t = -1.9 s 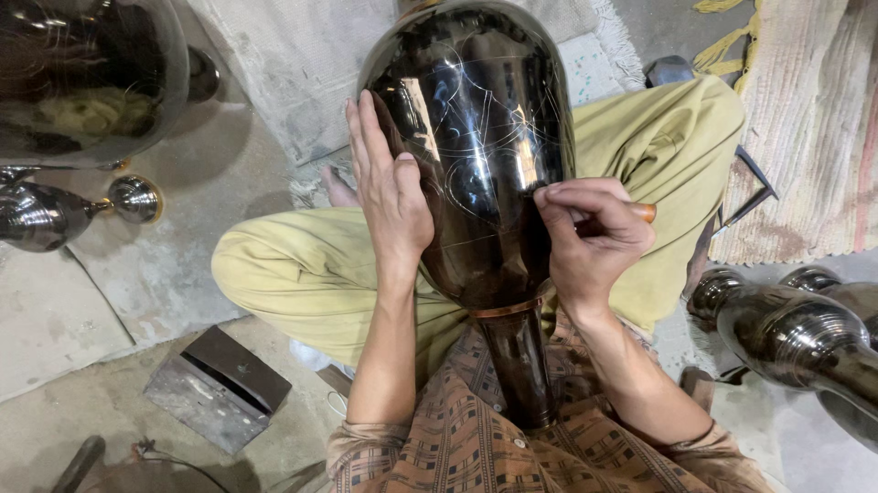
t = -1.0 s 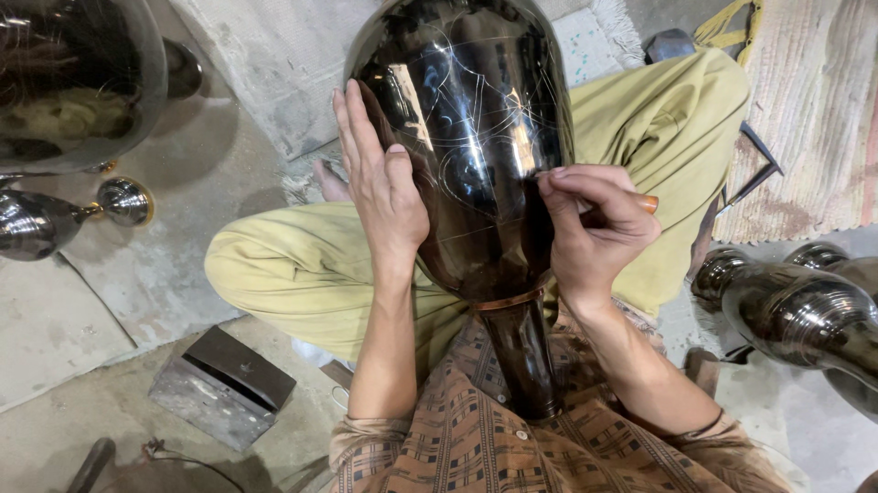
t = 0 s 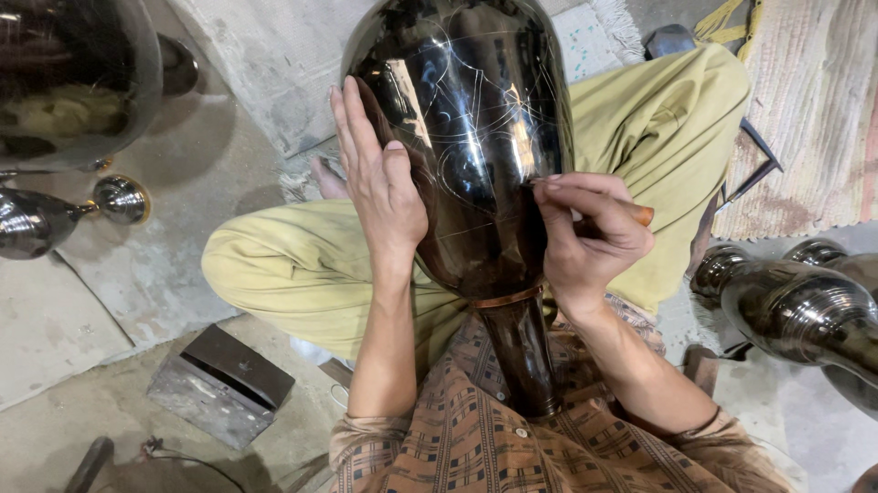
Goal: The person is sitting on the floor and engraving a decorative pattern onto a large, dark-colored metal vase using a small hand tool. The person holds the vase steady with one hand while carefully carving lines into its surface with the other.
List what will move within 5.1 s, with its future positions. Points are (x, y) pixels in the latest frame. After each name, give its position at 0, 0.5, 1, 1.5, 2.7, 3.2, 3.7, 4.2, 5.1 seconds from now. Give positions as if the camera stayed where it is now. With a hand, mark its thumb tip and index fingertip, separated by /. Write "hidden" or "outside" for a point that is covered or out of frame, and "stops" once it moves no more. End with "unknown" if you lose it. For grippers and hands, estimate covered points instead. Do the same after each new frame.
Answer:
large dark engraved metal vase: (468, 173) (467, 175) (467, 176) (467, 180) (485, 176) (498, 177) (495, 179) (498, 174) (482, 160)
engraving tool with orange wooden handle: (597, 201) (591, 208) (583, 219) (579, 227) (647, 184) (624, 180) (622, 189) (675, 157) (578, 130)
left hand: (393, 149)/(347, 86) (392, 148)/(345, 84) (391, 148)/(344, 88) (393, 147)/(345, 86) (391, 145)/(352, 82) (396, 123)/(354, 79) (376, 142)/(362, 101) (388, 121)/(351, 69) (402, 109)/(361, 51)
right hand: (542, 186)/(550, 190) (533, 194)/(543, 198) (531, 207)/(534, 215) (523, 214)/(528, 223) (627, 162)/(624, 144) (602, 162)/(592, 154) (593, 183)/(591, 157) (623, 167)/(642, 126) (514, 134)/(518, 125)

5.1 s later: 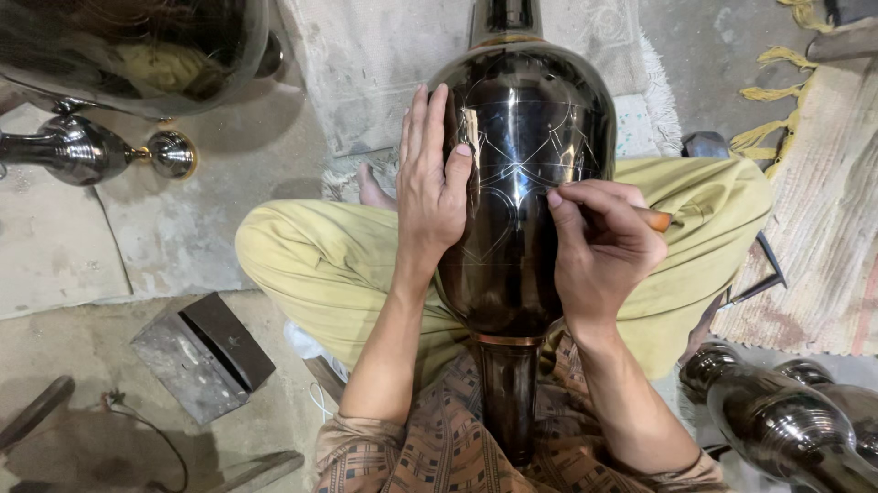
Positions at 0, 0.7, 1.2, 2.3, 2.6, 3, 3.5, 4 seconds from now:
engraving tool with orange wooden handle: (613, 207) (605, 206) stops
right hand: (554, 195)/(562, 188) (549, 193)/(556, 187) (548, 196)/(554, 193) (540, 208)/(540, 209) (537, 204)/(547, 206) (538, 208)/(545, 208) (543, 209)/(545, 212) (547, 214)/(548, 224)

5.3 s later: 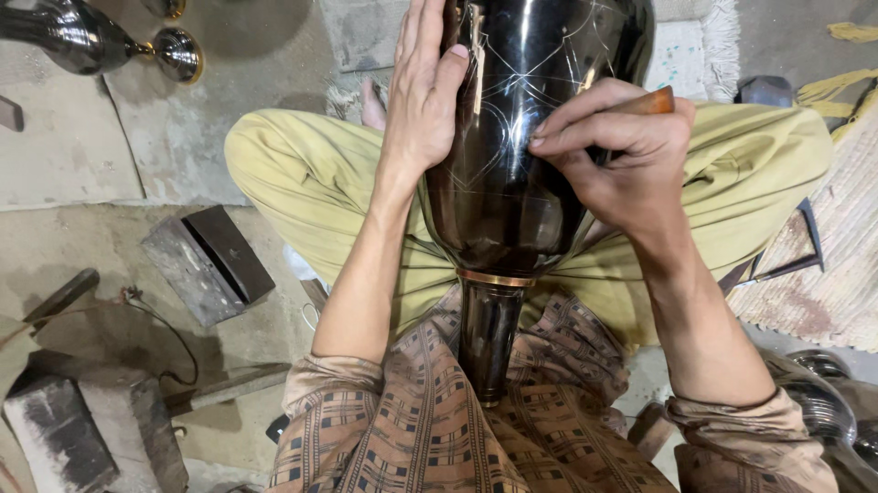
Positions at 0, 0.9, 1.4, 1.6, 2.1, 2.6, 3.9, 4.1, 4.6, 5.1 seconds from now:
engraving tool with orange wooden handle: (608, 118) (613, 121) (616, 125) (619, 128) (620, 127) (624, 130) (635, 142) (632, 141) (636, 144) (640, 147)
right hand: (540, 135)/(539, 145) (545, 145)/(547, 152) (563, 154)/(552, 160) (571, 159)/(558, 166) (571, 155)/(558, 164) (580, 159)/(565, 168) (583, 174)/(580, 182) (588, 165)/(578, 171) stops

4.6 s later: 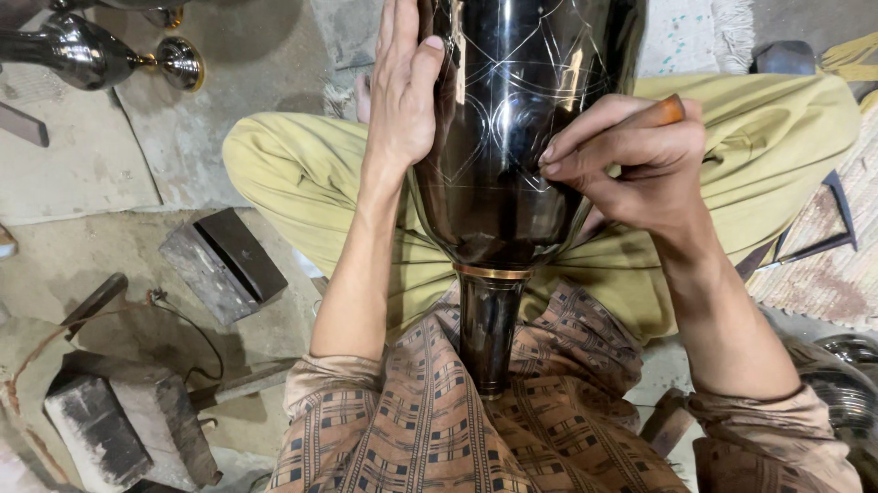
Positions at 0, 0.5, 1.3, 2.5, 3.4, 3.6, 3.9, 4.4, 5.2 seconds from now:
large dark engraved metal vase: (510, 127) (511, 127) (518, 117) (520, 114) (521, 112) (522, 113) (525, 113) (530, 114) (537, 112)
engraving tool with orange wooden handle: (616, 133) (620, 136) (673, 64) (667, 40) (682, 55) (685, 62) (680, 64) (688, 81) (700, 93)
left hand: (426, 49)/outside (430, 46)/outside (433, 42)/outside (433, 38)/outside (437, 36)/outside (437, 33)/outside (437, 34)/outside (443, 34)/outside (456, 32)/outside
right hand: (573, 153)/(558, 167) (572, 157)/(560, 168) (605, 92)/(616, 82) (602, 83)/(605, 73) (609, 86)/(618, 84) (613, 84)/(622, 85) (611, 84)/(620, 83) (621, 91)/(629, 95) (633, 99)/(645, 98)

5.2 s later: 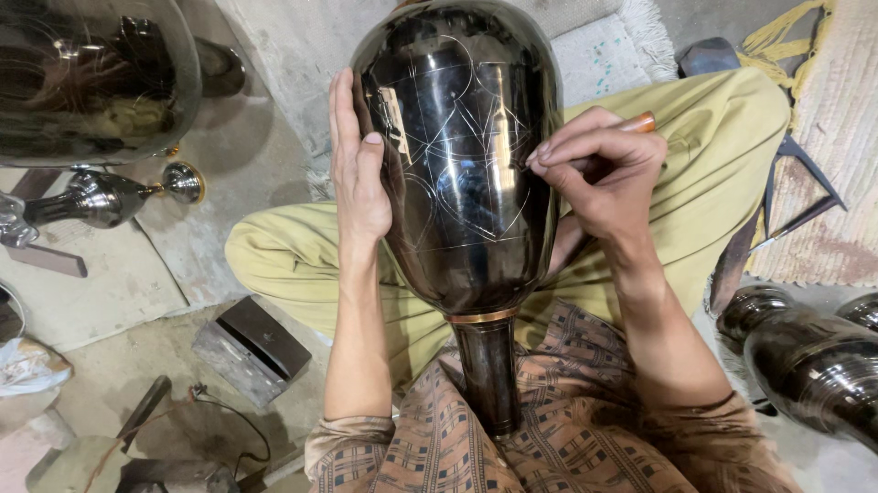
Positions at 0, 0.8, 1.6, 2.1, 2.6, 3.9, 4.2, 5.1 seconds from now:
engraving tool with orange wooden handle: (595, 142) (601, 155) (603, 169) (603, 182) (602, 191) (600, 213) (598, 214) (595, 225)
right hand: (540, 158)/(547, 158) (548, 163)/(555, 163) (546, 166)/(559, 166) (553, 172)/(563, 172) (553, 183)/(558, 187) (547, 197)/(556, 202) (546, 196)/(554, 202) (539, 208)/(549, 212)

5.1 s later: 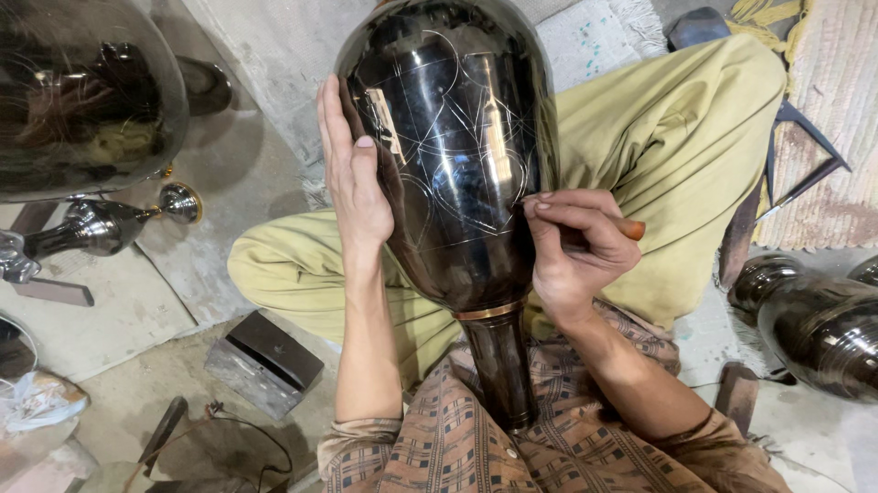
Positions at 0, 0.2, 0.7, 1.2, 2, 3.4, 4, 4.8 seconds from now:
large dark engraved metal vase: (458, 175) (461, 178) (462, 178) (461, 177) (463, 176) (469, 187) (465, 192) (492, 182)
engraving tool with orange wooden handle: (586, 216) (581, 226) (579, 230) (577, 232) (568, 246) (659, 204) (636, 178) (585, 192)
left hand: (362, 144)/(327, 79) (363, 145)/(330, 79) (364, 146)/(330, 80) (361, 145)/(325, 80) (363, 146)/(326, 82) (593, 342)/(568, 301) (356, 214)/(355, 177) (339, 150)/(326, 114)
right hand: (529, 204)/(539, 208) (524, 212)/(533, 220) (521, 218)/(532, 225) (525, 219)/(531, 226) (509, 230)/(515, 242) (622, 202)/(625, 201) (598, 162)/(591, 159) (576, 161)/(559, 196)

